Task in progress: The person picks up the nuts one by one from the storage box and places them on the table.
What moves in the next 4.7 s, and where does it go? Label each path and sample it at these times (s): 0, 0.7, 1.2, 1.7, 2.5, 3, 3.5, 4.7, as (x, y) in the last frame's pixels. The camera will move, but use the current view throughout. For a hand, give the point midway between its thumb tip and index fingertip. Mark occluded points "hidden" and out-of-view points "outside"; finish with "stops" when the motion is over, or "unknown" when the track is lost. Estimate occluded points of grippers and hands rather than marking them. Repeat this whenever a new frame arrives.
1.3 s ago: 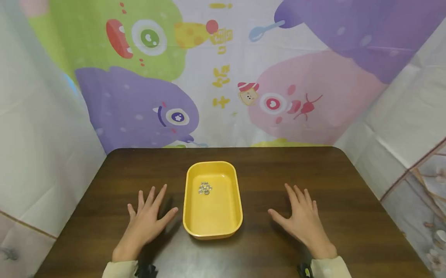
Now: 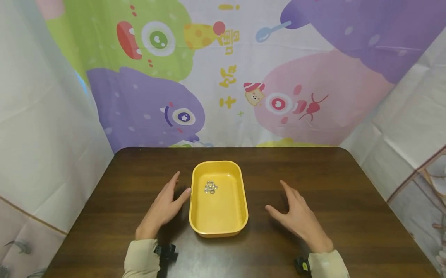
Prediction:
left hand: (185, 178) (196, 180) (196, 185) (194, 189) stops
right hand: (269, 190) (259, 184) (248, 180) (238, 178) (228, 171) (223, 170) (219, 169) (205, 168)

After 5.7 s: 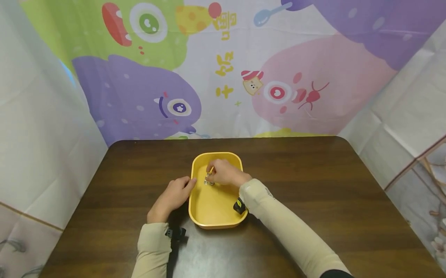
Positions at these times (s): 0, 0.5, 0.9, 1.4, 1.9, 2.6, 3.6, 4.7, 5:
small silver hex nut: hidden hidden hidden hidden hidden (207, 181) (233, 157) (260, 169) (260, 170)
right hand: (206, 174) (209, 179) (210, 181) (210, 182) (209, 183) (207, 181) (230, 158) (256, 170) (256, 170)

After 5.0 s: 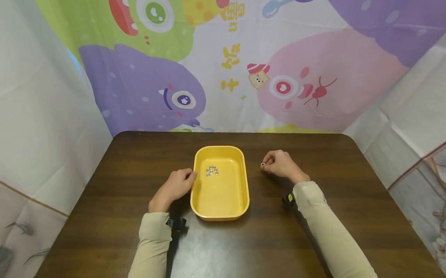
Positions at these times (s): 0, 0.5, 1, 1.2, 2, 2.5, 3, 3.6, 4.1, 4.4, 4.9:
right hand: (259, 165) (260, 166) (262, 168) (262, 168) (263, 169) (262, 165) (247, 147) (228, 146) (219, 151) (216, 153) (210, 158)

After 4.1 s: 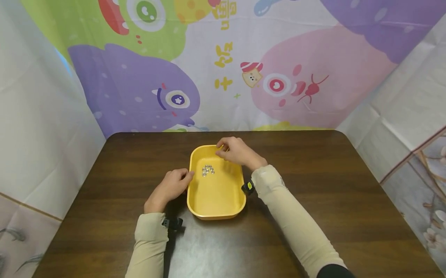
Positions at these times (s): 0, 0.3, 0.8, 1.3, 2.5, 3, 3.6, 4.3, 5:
small silver hex nut: (204, 175) (204, 175) (204, 175) (204, 175) hidden hidden (204, 175) (206, 165) (211, 160)
right hand: (215, 150) (212, 152) (205, 158) (206, 165) (203, 173) (204, 174) (203, 173) (206, 166) (211, 161)

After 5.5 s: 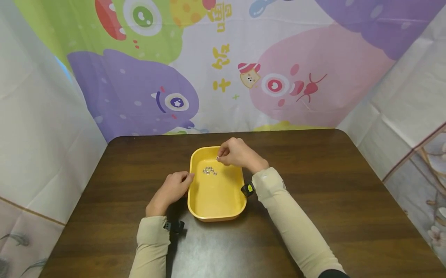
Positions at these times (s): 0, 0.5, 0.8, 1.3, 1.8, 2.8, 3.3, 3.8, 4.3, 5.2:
small silver hex nut: (218, 158) (226, 154) (230, 152) (236, 150) (245, 151) (258, 155) (262, 157) (265, 162) (267, 165) (268, 168)
right hand: (216, 159) (223, 154) (226, 152) (234, 151) (243, 151) (255, 155) (259, 157) (261, 161) (263, 164) (264, 167)

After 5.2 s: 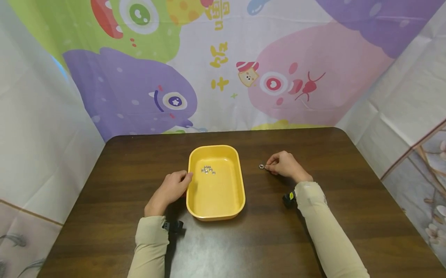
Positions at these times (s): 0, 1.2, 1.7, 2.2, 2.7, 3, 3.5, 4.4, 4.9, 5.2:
right hand: (263, 166) (263, 165) (262, 159) (254, 154) (240, 150) (231, 148) (218, 146) (200, 154) (198, 157) (199, 162)

